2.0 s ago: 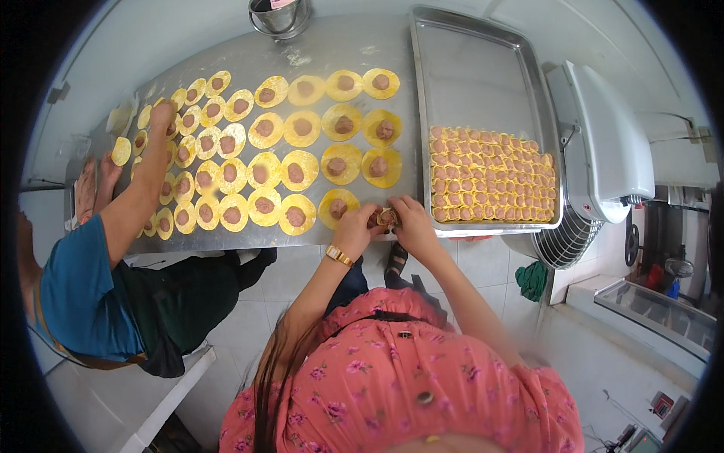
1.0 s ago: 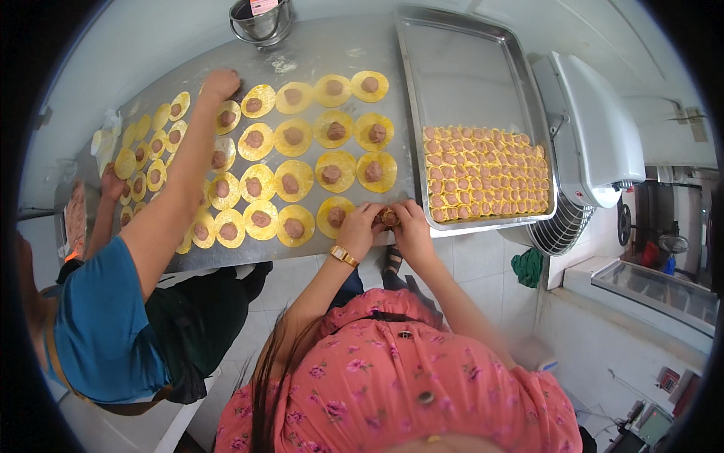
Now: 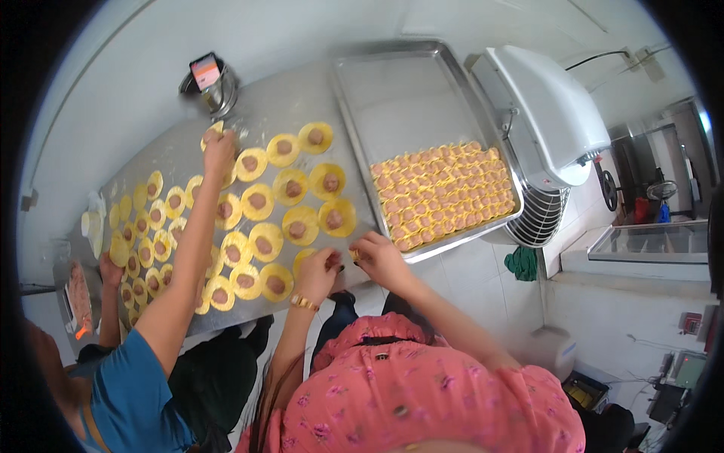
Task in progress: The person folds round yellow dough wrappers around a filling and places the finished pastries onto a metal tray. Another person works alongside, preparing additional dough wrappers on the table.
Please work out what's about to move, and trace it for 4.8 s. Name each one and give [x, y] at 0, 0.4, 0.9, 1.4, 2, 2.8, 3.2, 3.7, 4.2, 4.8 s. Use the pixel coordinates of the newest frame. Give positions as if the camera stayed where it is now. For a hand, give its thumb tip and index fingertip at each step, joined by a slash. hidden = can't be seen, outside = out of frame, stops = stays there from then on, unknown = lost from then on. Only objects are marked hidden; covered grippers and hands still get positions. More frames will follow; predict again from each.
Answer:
yellow dough wrapper with meat filling: [356, 255] [479, 131] [465, 142] [469, 141] hidden hidden hidden hidden hidden hidden
yellow dough wrapper with meat filling: hidden hidden [359, 247] [359, 247] [359, 247] [354, 251] [351, 254] [352, 260] [347, 256] [351, 261]
left hand: [339, 265]/[338, 255] [362, 277]/[359, 267] [383, 283]/[376, 271] [365, 281]/[360, 274] [338, 250]/[330, 244] [339, 260]/[335, 244] [339, 261]/[337, 245] [344, 269]/[343, 252] [345, 267]/[338, 260] [341, 269]/[338, 265]
right hand: [367, 255]/[359, 243] [482, 134]/[476, 128] [475, 144]/[463, 140] [475, 143]/[465, 139] [393, 285]/[384, 278] [371, 248]/[373, 243] [370, 249]/[371, 241] [368, 265]/[362, 255] [363, 265]/[359, 250] [365, 264]/[356, 248]

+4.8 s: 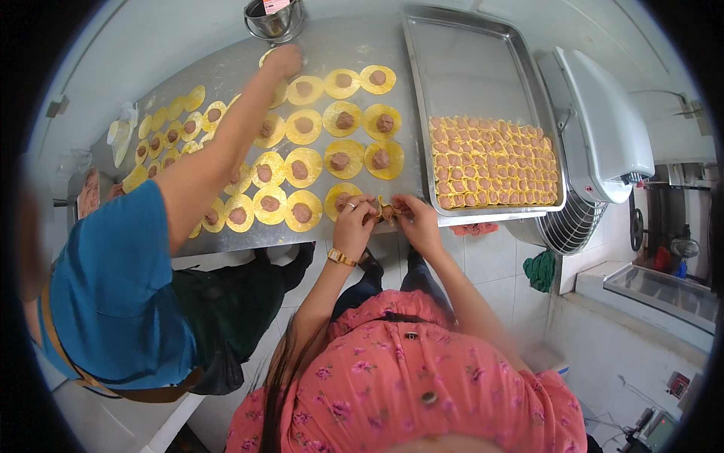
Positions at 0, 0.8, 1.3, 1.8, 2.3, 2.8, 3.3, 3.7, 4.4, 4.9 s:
yellow dough wrapper with meat filling: [387, 211] [389, 217] [391, 218] [395, 219] [398, 220] [393, 214] [455, 201] [538, 117] [526, 128] [523, 127]
left hand: [372, 219]/[371, 213] [384, 227]/[381, 212] [383, 229]/[380, 213] [421, 190]/[419, 185] [415, 194]/[412, 193] [387, 220]/[385, 213] [372, 242]/[370, 232] [396, 249]/[394, 248] [427, 243]/[423, 227] [423, 252]/[419, 236]
right hand: [399, 219]/[394, 200] [400, 220]/[394, 207] [405, 224]/[398, 207] [405, 226]/[398, 206] [406, 226]/[399, 204] [403, 218]/[396, 202] [456, 216]/[456, 196] [539, 122]/[534, 113] [532, 135]/[522, 127] [532, 132]/[519, 127]

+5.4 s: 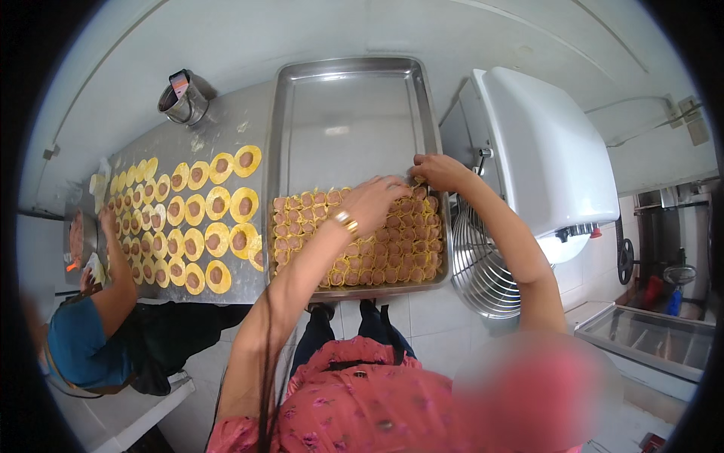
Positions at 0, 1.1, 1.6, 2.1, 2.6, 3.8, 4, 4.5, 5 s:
yellow dough wrapper with meat filling: [417, 178] [426, 172] [421, 185] [419, 184] [419, 182] [423, 186] stops
left hand: [384, 204]/[403, 195] [402, 203]/[413, 200] [400, 204]/[416, 203] [338, 231]/[359, 217] [317, 251]/[332, 236] [412, 180]/[408, 178] [413, 181]/[409, 176] [411, 180]/[407, 175] [356, 192]/[360, 188]
right hand: [427, 176]/[417, 174] [436, 172]/[426, 166] [434, 188]/[422, 182] [435, 190]/[423, 185] [438, 188]/[423, 182] [432, 189]/[427, 186] [438, 191]/[426, 187] [441, 200]/[429, 198] [432, 183]/[413, 172]

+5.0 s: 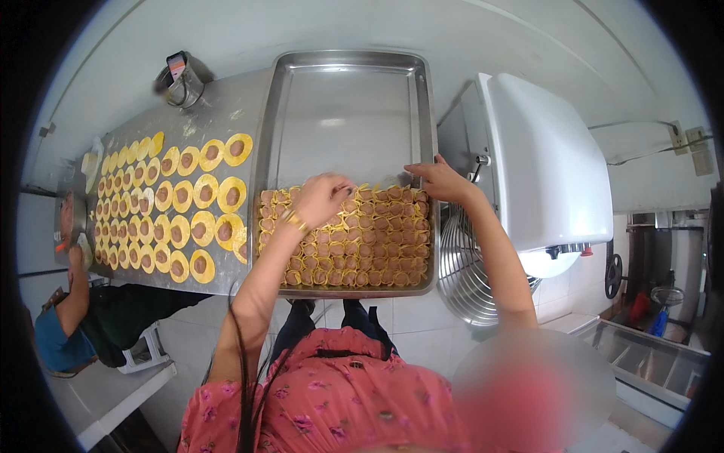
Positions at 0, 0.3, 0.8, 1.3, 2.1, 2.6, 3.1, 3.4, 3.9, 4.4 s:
left hand: [346, 190]/[350, 186] [274, 254]/[279, 244] [271, 287]/[273, 280] [317, 311]/[319, 305] [342, 290]/[351, 292] [346, 289]/[349, 289] [335, 289]/[338, 289] [337, 291]/[336, 291] [335, 294]/[331, 293] [291, 319]/[291, 310]
right hand: [425, 186]/[407, 173] [424, 194]/[409, 191] [415, 185]/[403, 185] [405, 183]/[391, 187] [373, 160]/[353, 166] [358, 171]/[343, 176] [331, 177]/[316, 179] [317, 157]/[301, 164] [290, 166]/[280, 173] [361, 138]/[359, 151]

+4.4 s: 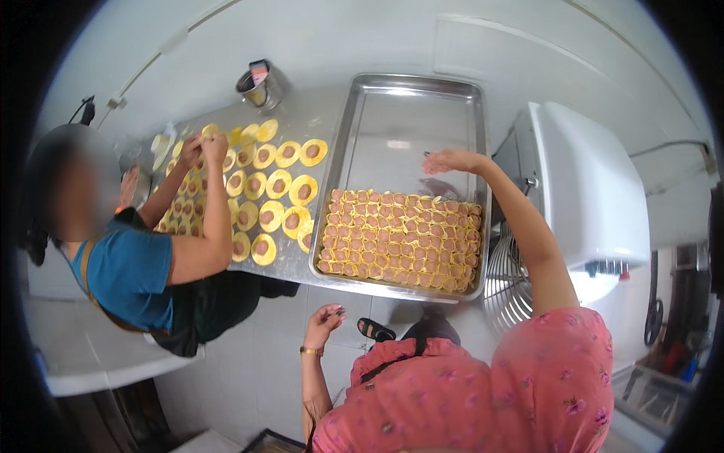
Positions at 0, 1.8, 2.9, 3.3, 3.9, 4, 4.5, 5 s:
yellow dough wrapper with meat filling: [308, 237] [308, 237] [308, 237] [308, 237] [292, 248] [294, 247] [291, 249] [277, 245]
large metal tray of dumplings: [407, 187] [408, 191] [393, 174] [389, 180] stops
left hand: [337, 314]/[339, 306] [328, 220]/[328, 221] [274, 261]/[275, 258] [313, 248]/[310, 247] [298, 260]/[301, 250] [299, 258]/[301, 247] [301, 255]/[301, 245] [287, 256]/[287, 249]
right hand: [424, 155]/[422, 168] [488, 289]/[491, 288] [332, 225]/[333, 221] [333, 230]/[333, 228] [320, 250]/[323, 245] [321, 251]/[323, 246] [318, 257]/[315, 248] [305, 257]/[306, 248]

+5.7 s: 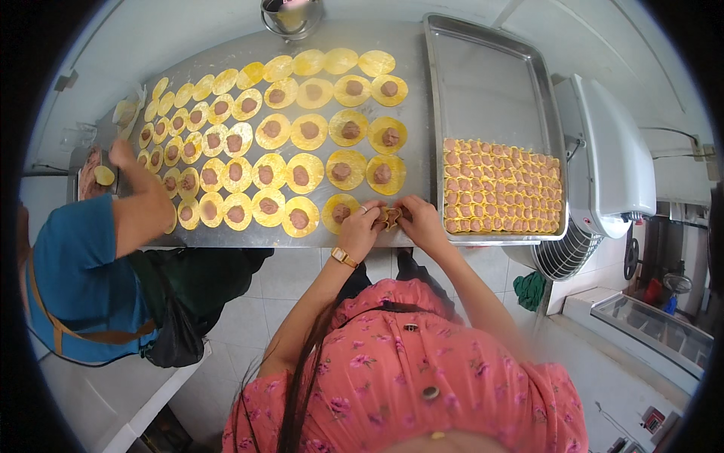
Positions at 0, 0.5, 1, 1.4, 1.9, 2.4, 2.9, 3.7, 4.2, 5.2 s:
yellow dough wrapper with meat filling: [390, 215] [387, 219] [392, 222] [393, 224] [396, 218] [400, 216] [401, 213] [396, 208] [410, 196] [444, 130]
left hand: [381, 223]/[380, 214] [384, 228]/[383, 213] [384, 226]/[382, 213] [383, 230]/[382, 215] [387, 226]/[386, 213] [393, 222]/[392, 208] [393, 221]/[393, 207] [390, 218]/[389, 204] [393, 220]/[390, 207] [427, 228]/[420, 206]
right hand: [403, 218]/[398, 205] [400, 217]/[394, 208] [403, 225]/[397, 212] [402, 222]/[396, 211] [406, 223]/[399, 210] [408, 221]/[407, 210] [407, 218]/[405, 206] [408, 214]/[402, 201] [419, 196]/[411, 183] [443, 134]/[434, 128]

